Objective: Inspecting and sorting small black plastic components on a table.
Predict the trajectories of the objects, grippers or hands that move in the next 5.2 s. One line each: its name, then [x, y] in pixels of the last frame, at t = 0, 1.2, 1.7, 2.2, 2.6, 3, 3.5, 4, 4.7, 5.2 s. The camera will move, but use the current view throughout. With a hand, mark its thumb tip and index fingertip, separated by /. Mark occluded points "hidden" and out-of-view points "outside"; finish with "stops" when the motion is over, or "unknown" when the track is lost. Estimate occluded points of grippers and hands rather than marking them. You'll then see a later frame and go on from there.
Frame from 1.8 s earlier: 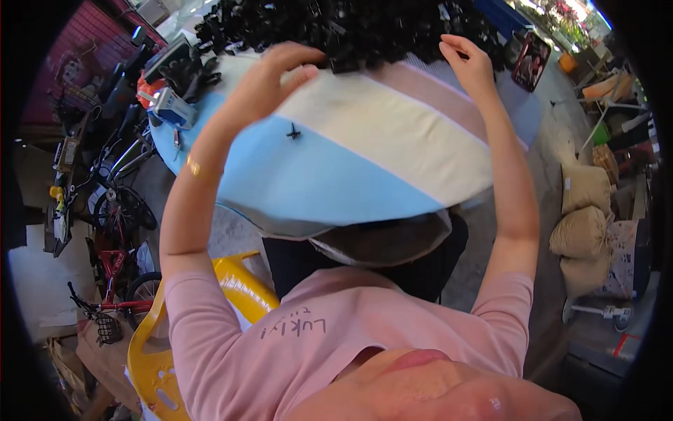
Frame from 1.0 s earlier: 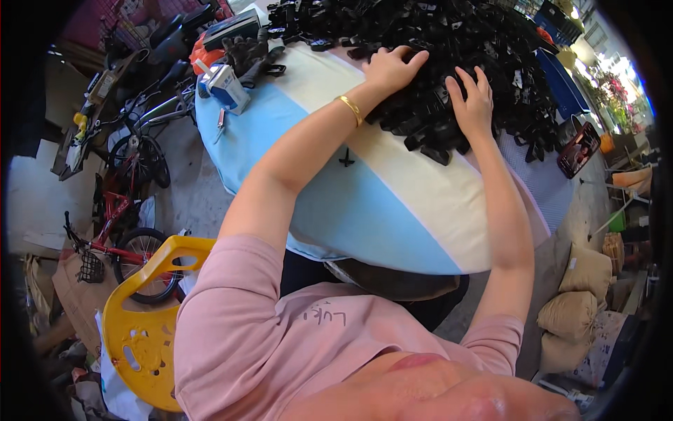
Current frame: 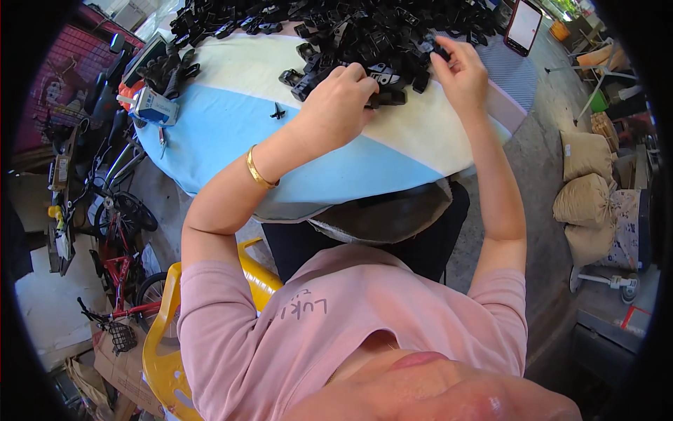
black plastic housing: [372, 101] [386, 89] [393, 128] [390, 129] [386, 123] [382, 123] [394, 142] stops
small black plastic insert: hidden [434, 88] [430, 118] [423, 124] [404, 125] hidden hidden hidden hidden hidden
black plastic housing: hidden hidden hidden hidden hidden hidden [389, 102] [391, 106] [394, 110] [386, 117]
small black plastic insert: hidden hidden hidden hidden hidden hidden hidden [419, 91] [410, 114] hidden
left hand: [366, 114]/[371, 91] [386, 88]/[396, 72] [392, 141]/[399, 118] [389, 143]/[397, 122] [393, 142]/[395, 120] [392, 140]/[392, 119] [392, 144]/[388, 134] [385, 114]/[397, 93] [396, 125]/[395, 103] [378, 131]/[384, 112]
right hand: [436, 56]/[439, 40] [424, 86]/[428, 71] [431, 128]/[431, 104] [430, 133]/[423, 112] [412, 137]/[406, 116] [411, 142]/[403, 112] [426, 136]/[414, 107] [427, 98]/[422, 81] [411, 123]/[411, 103] [397, 147]/[397, 110]

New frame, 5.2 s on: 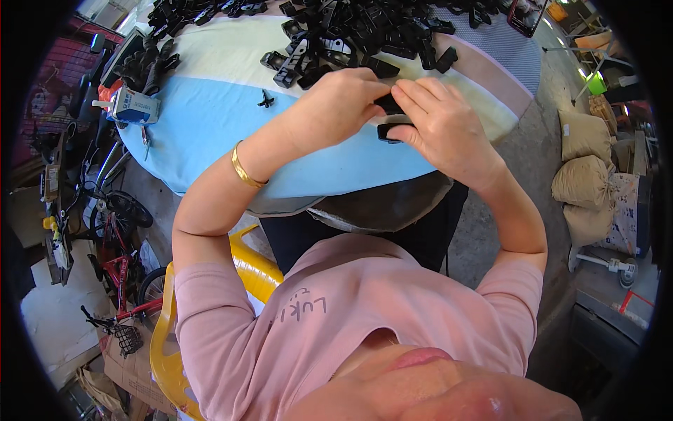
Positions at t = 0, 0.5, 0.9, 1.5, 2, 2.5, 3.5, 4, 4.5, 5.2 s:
black plastic housing: [389, 103] [393, 123] [409, 132] stops
black plastic housing: [381, 67] [381, 67] [390, 66] [383, 62] [383, 86] [414, 110] stops
black plastic housing: hidden hidden hidden hidden hidden [342, 74] [381, 54] [374, 69] [377, 92] [374, 126]
left hand: [378, 117]/[384, 96] [377, 107]/[387, 92] [376, 71]/[382, 53] [375, 70]/[384, 51] [394, 100]/[393, 65] [344, 84]/[336, 66] [379, 66]/[383, 41] [377, 67]/[385, 49] [392, 101]/[395, 86] [343, 73]/[337, 46]
right hand: [400, 134]/[400, 93] [401, 144]/[406, 104] [425, 63]/[434, 38] [396, 78]/[397, 52] [423, 73]/[422, 45] [401, 60]/[403, 49] [393, 66]/[393, 42] [403, 76]/[405, 49] [429, 55]/[436, 30] [433, 65]/[433, 45]

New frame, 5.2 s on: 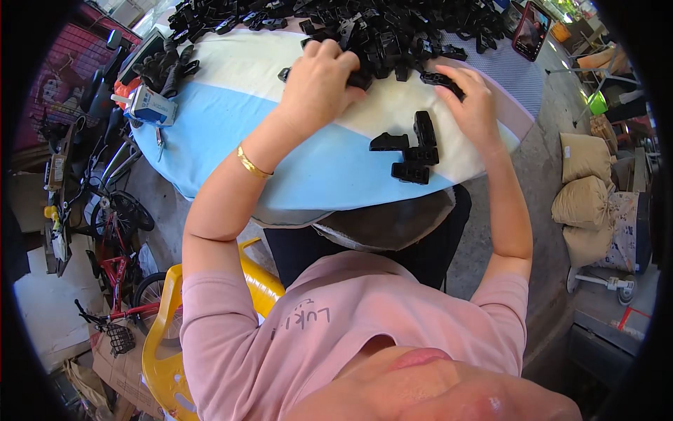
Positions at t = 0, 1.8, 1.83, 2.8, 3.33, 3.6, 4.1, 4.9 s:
black plastic housing: [357, 79] [394, 102] [396, 105] [391, 132] stops
black plastic housing: hidden hidden hidden [326, 81] [349, 52] [364, 39] [362, 46] [353, 149]
left hand: [357, 92]/[353, 66] [393, 79]/[403, 98] [396, 84]/[403, 100] [330, 89]/[317, 64] [336, 42]/[348, 39] [338, 41]/[354, 34] [358, 47]/[360, 31] [371, 119]/[354, 92]
right hand: [441, 88]/[441, 68] [407, 117]/[400, 90] [406, 117]/[400, 90] [415, 61]/[421, 48] [362, 62]/[354, 34] [369, 54]/[367, 29] [372, 54]/[370, 28] [374, 81]/[380, 77]

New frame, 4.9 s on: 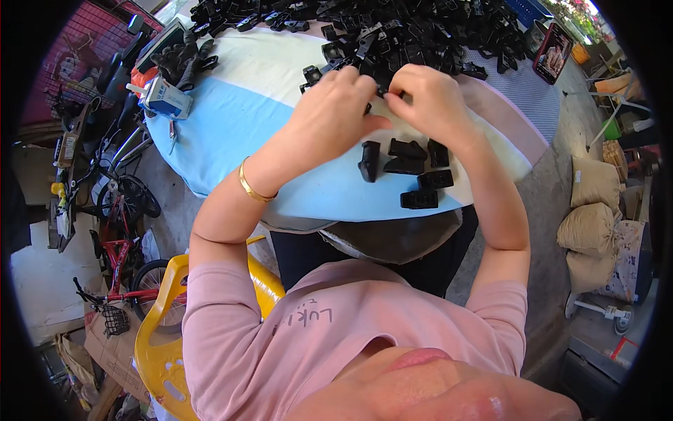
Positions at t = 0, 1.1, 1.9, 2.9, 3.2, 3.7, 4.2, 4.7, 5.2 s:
black plastic housing: [404, 166] [404, 166] [404, 166] [404, 166] [404, 166] [404, 166] [404, 166] [404, 181] hidden
black plastic housing: [407, 149] [407, 149] [407, 149] [407, 149] [407, 149] [407, 149] [407, 149] [410, 167] hidden
black plastic housing: [369, 161] [369, 161] [369, 161] [369, 161] [369, 161] [369, 161] [369, 161] [376, 186] hidden
black plastic housing: [370, 100] [381, 57] [374, 62] [426, 132] [426, 132] [426, 132] [426, 132] hidden hidden
black plastic housing: hidden hidden hidden [391, 52] [369, 52] [384, 80] [390, 74] hidden hidden
small black plastic insert: hidden hidden hidden [413, 57] [421, 55] [403, 73] hidden hidden hidden
left hand: [386, 133]/[372, 104] [379, 71]/[385, 56] [383, 67]/[380, 54] [387, 65]/[388, 55] [370, 49]/[382, 36] [382, 59]/[391, 71] [395, 95]/[396, 70] [367, 215]/[415, 153] [381, 261]/[422, 238]
right hand: [393, 94]/[399, 91] [399, 70]/[402, 61] [386, 79]/[397, 49] [404, 65]/[404, 38] [413, 63]/[410, 41] [404, 83]/[394, 65] [407, 83]/[408, 60] [405, 220]/[420, 149] [425, 254]/[437, 237]

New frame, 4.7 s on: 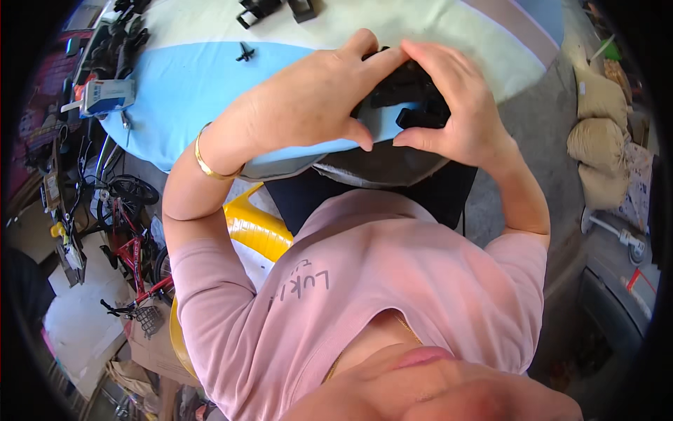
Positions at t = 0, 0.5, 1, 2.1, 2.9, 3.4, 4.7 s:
black plastic housing: hidden hidden hidden [375, 33] outside outside [362, 57]
left hand: [357, 145]/[402, 61] [384, 198]/[430, 164] [370, 29]/[371, 14] [397, 54]/[361, 21] outside outside outside
right hand: [405, 143]/[406, 54] [436, 180]/[448, 160] outside [385, 8]/outside outside outside outside

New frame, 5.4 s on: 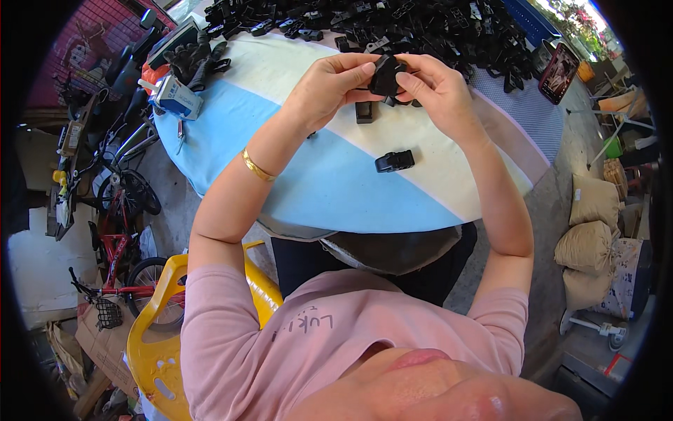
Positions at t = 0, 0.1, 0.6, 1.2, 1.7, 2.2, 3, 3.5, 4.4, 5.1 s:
black plastic housing: [386, 77] [386, 77] [380, 79] [402, 156] [397, 134] stops
black plastic housing: hidden hidden hidden hidden [369, 69] [387, 64] [382, 63] [375, 121] [361, 181] [361, 181]
left hand: [370, 65]/[381, 62] [370, 64]/[382, 62] [397, 99]/[390, 65] [382, 143]/[399, 122] [371, 77]/[378, 70] [382, 74]/[384, 53] [389, 82]/[386, 53] [388, 136]/[399, 109] [371, 82]/[369, 70] [384, 77]/[381, 63]
right hand: [398, 75]/[393, 59] [400, 76]/[394, 59] [393, 76]/[391, 68] [417, 89]/[400, 71] [407, 81]/[399, 58] [413, 62]/[399, 55] [399, 75]/[398, 69] [414, 71]/[411, 65] [407, 85]/[396, 64] [391, 84]/[400, 49]

